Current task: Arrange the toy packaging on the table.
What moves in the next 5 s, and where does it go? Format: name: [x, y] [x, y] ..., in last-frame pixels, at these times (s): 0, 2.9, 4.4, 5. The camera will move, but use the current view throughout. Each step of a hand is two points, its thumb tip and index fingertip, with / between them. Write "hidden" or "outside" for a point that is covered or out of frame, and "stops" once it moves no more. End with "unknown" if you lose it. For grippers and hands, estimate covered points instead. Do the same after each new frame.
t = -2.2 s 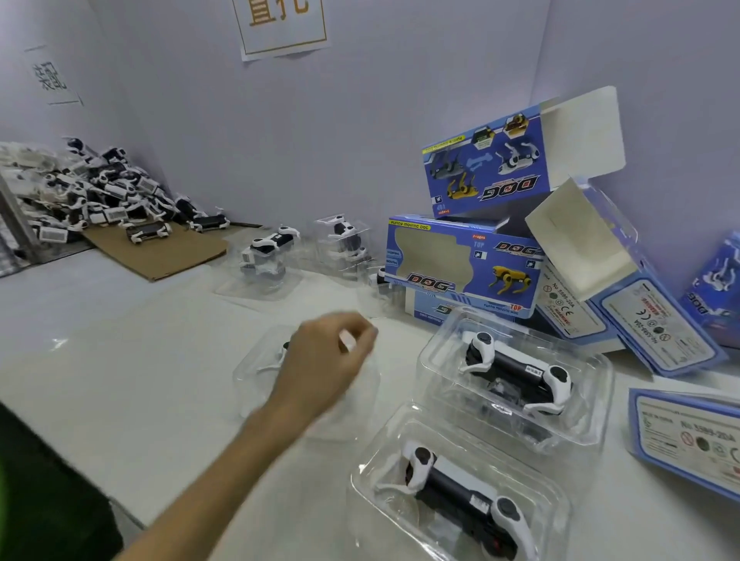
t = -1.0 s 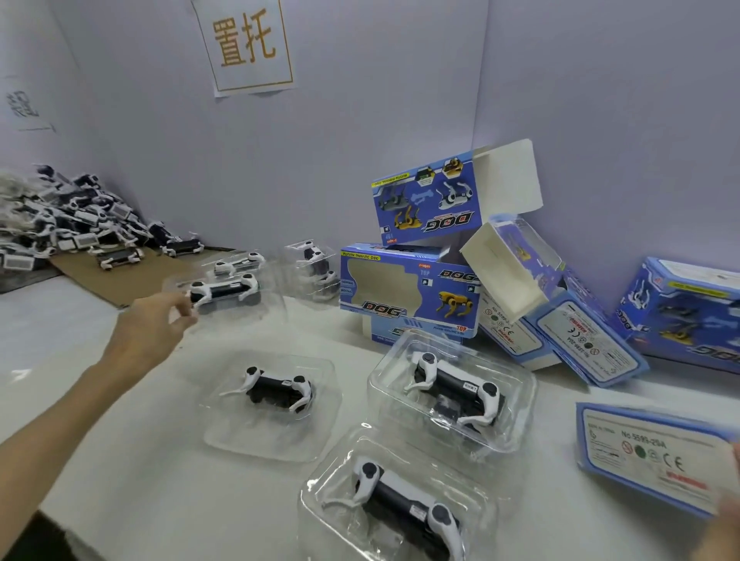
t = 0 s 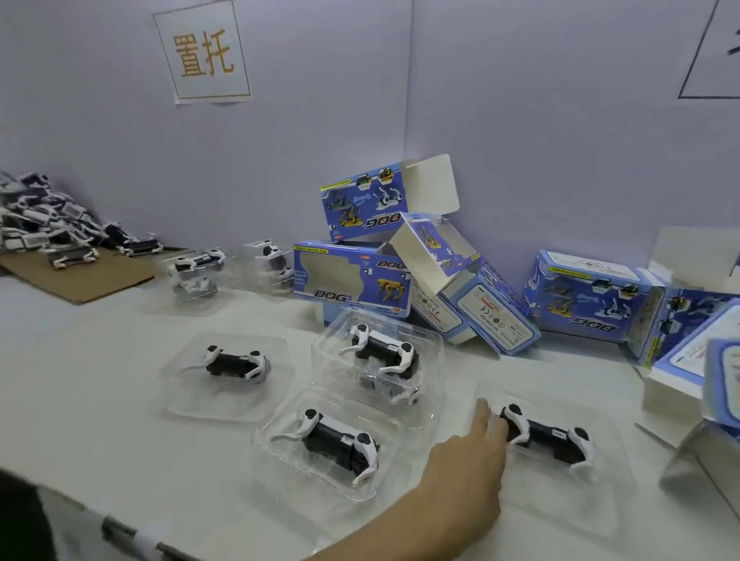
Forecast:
clear tray with robot dog: [273, 279] hidden hidden [234, 372]

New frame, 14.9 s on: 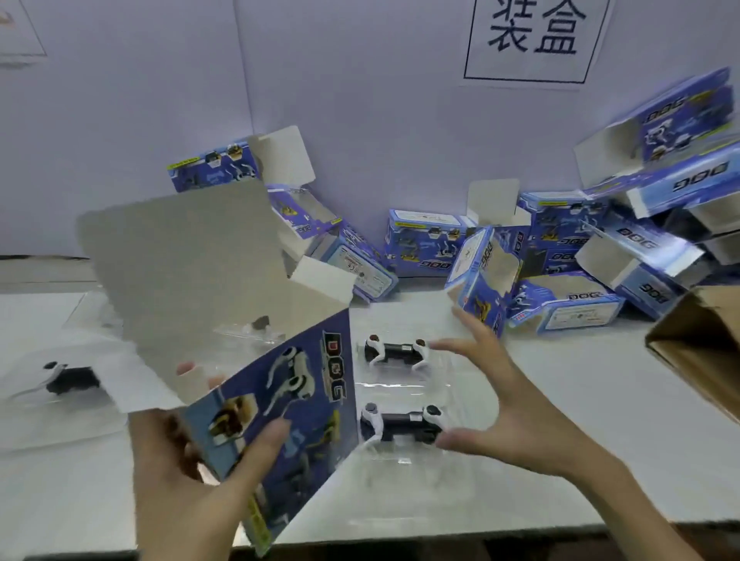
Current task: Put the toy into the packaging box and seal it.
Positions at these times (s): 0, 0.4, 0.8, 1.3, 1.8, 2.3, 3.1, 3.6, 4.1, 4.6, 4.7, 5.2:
blue DOG toy box: [277, 416] outside outside outside outside [408, 486] [413, 475] [420, 483] [422, 486] [422, 484] [423, 483] [423, 477]
black and white robot dog: [402, 425] [415, 464] [446, 503] outside [364, 532] [380, 408] hidden hidden hidden hidden hidden hidden
clear plastic blister tray: [405, 449] [421, 483] [460, 522] outside hidden hidden hidden hidden hidden hidden hidden hidden
left hand: [297, 421]/[202, 373] outside/[140, 522] outside/[163, 504] outside/[266, 529] outside/[276, 518] [397, 501]/[344, 419] [388, 490]/[349, 402] [414, 440]/[391, 369] [456, 430]/[434, 354] [465, 430]/[461, 348] [469, 432]/[452, 352] [484, 455]/[444, 370]
right hand: [430, 433]/[427, 339] [433, 498]/[440, 444] unknown

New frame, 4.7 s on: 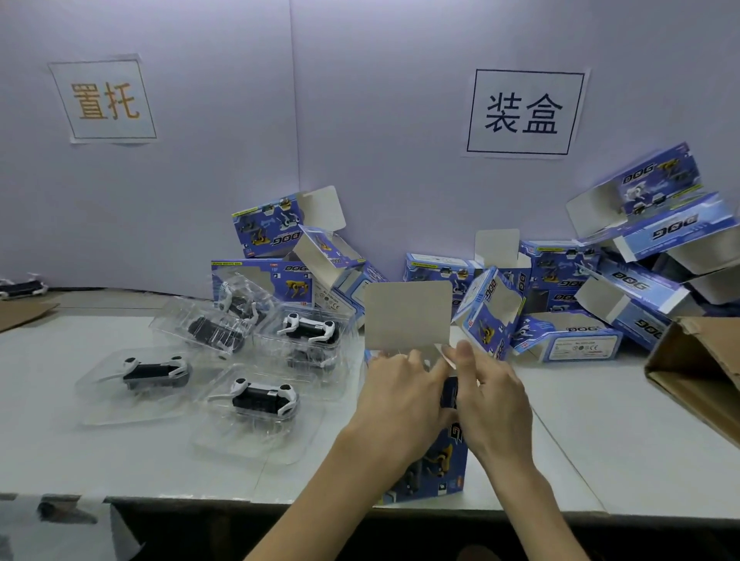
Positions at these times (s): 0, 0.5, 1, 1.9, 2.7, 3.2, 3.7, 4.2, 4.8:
blue DOG toy box: [425, 434] [427, 436] [426, 432] [431, 430] [414, 418] [410, 417] [403, 414] [403, 414] [414, 410]
left hand: [461, 393]/[448, 335] [473, 410]/[443, 351] [463, 409]/[446, 358] [426, 380]/[439, 352] [393, 396]/[412, 364] [386, 408]/[403, 393] [370, 390]/[384, 377] [419, 393]/[379, 342] [409, 387]/[390, 345]
right hand: [466, 341]/[439, 347] [456, 357]/[443, 353] [368, 235]/[375, 278] [358, 266]/[402, 302] [399, 349]/[370, 334] [399, 357]/[370, 344] [394, 347]/[365, 331] [398, 349]/[365, 335] [424, 382]/[420, 343]

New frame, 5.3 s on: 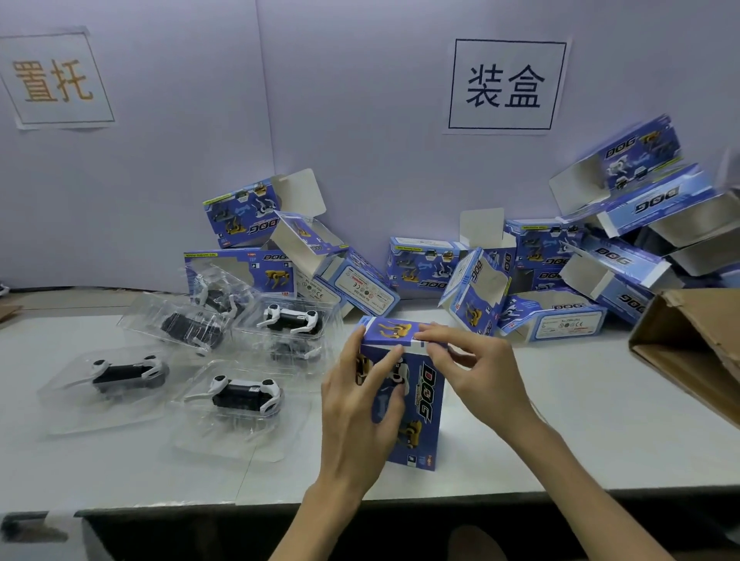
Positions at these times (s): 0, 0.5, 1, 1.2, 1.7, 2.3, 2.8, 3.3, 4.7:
blue DOG toy box: [405, 397] [403, 397] [406, 398] [408, 398] [400, 400] [401, 399] [398, 401] [397, 390] [410, 382]
left hand: [400, 384]/[398, 343] [404, 391]/[402, 349] [423, 383]/[426, 350] [419, 376]/[425, 350] [407, 371]/[408, 337] [419, 366]/[425, 349] [407, 360]/[409, 340] [467, 381]/[372, 333] [453, 384]/[360, 326]
right hand: [431, 343]/[416, 332] [425, 367]/[416, 332] [427, 348]/[418, 339] [433, 355]/[418, 339] [429, 372]/[422, 346] [425, 343]/[421, 340] [428, 367]/[420, 340] [412, 346]/[420, 345] [420, 348]/[431, 340]

